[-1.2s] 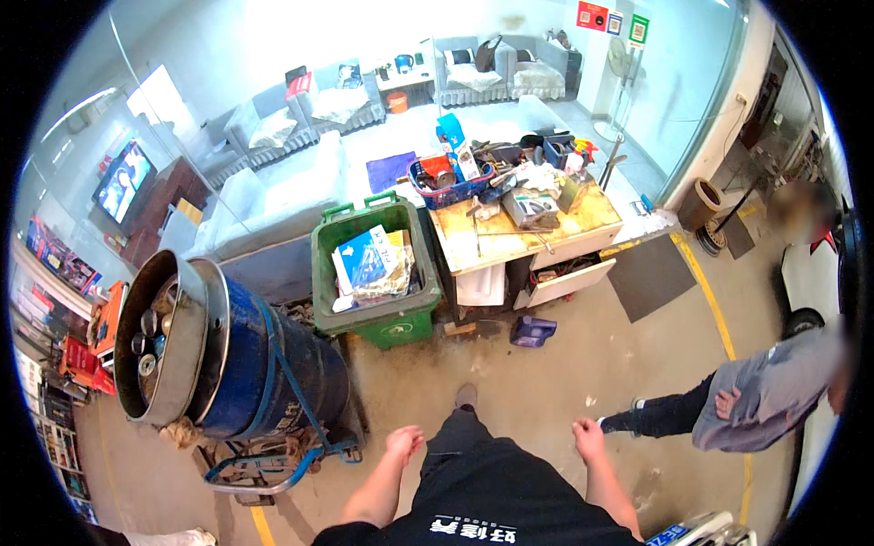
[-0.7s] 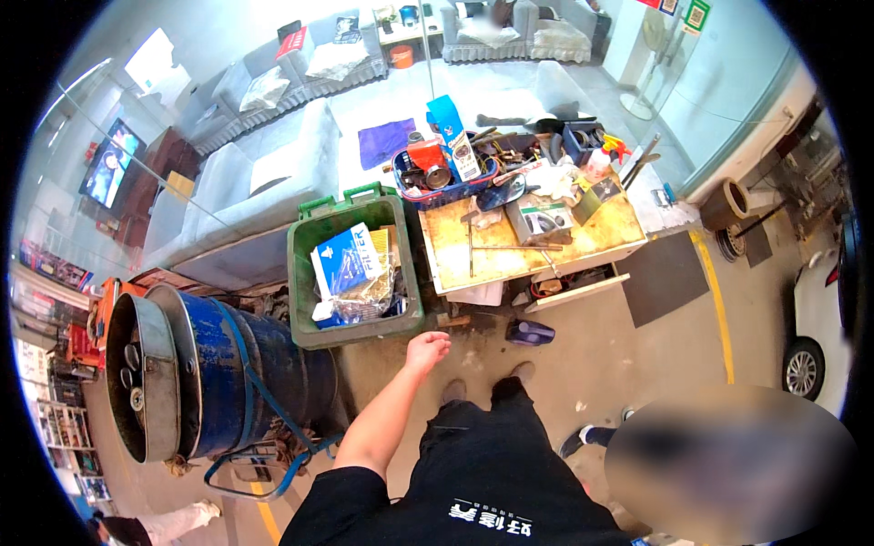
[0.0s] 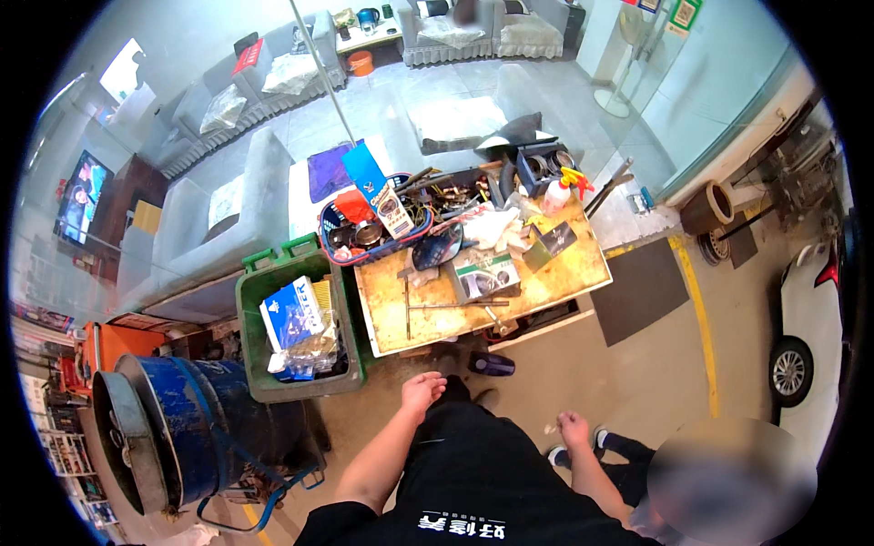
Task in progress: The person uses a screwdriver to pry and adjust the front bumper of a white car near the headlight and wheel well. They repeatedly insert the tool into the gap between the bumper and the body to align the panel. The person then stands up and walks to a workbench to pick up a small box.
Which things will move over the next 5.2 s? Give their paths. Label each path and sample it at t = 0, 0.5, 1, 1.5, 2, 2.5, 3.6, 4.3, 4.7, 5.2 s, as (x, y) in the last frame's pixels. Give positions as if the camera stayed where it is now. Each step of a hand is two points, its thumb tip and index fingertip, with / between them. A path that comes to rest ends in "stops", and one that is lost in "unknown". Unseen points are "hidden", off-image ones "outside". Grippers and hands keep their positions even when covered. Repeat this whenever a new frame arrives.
blue-handled screwdriver: hidden hidden (536, 227) (536, 227) (536, 227) (536, 227) (558, 237) (592, 292) (581, 353) (554, 350)
left hand: (435, 380)/(439, 375) (458, 351)/(461, 348) (490, 362)/(489, 359) (517, 371)/(517, 369) (526, 364)/(525, 363) (527, 353)/(527, 352) (510, 366)/(507, 364) (459, 331)/(459, 333) (434, 315)/(433, 314) (489, 374)/(483, 364)
right hand: (560, 414)/(558, 417) (581, 390)/(581, 393) (581, 273)/(578, 272) (550, 213)/(534, 218) (555, 213)/(540, 222) (560, 205)/(545, 205) (564, 242)/(553, 240) (587, 284)/(583, 282) (584, 349)/(582, 344) (551, 341)/(543, 337)

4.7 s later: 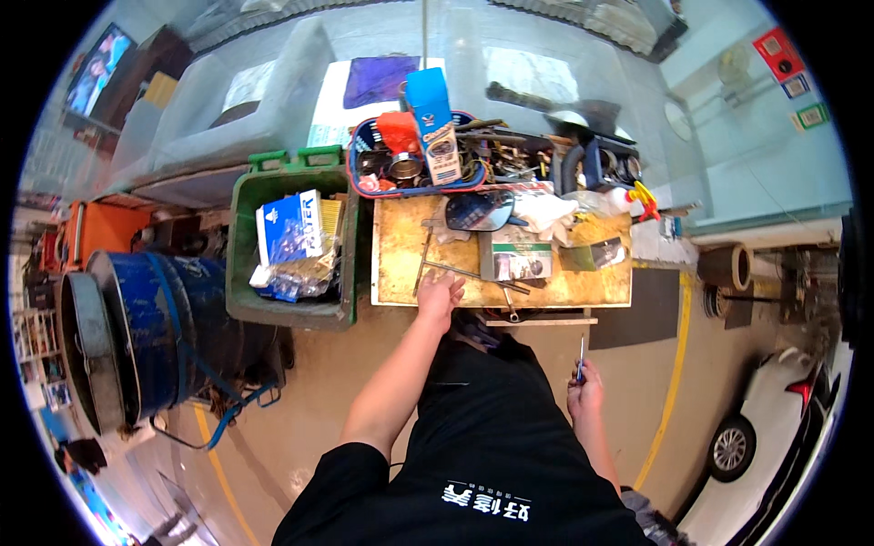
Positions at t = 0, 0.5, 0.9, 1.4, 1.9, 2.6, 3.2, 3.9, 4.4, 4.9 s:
blue-handled screwdriver: (580, 366) (557, 353) (514, 370) (483, 387) (316, 442) (253, 454) (212, 458) (267, 486) (391, 513) (482, 515)
left hand: (449, 275)/(446, 271) (491, 362)/(486, 349) (445, 446)/(432, 435) (386, 494)/(382, 471) (314, 523)/(307, 505) outside (231, 521)/(229, 513) (233, 466)/(235, 466) (282, 460)/(283, 462) (351, 426)/(353, 424)
right hand: (586, 364)/(585, 357) (559, 345)/(552, 337) (514, 367)/(506, 361) (474, 388)/(468, 383) (315, 445)/(311, 444) (231, 472)/(231, 473) (212, 465)/(210, 462) (267, 491)/(262, 485) (391, 516)/(385, 508) (486, 516)/(484, 510)

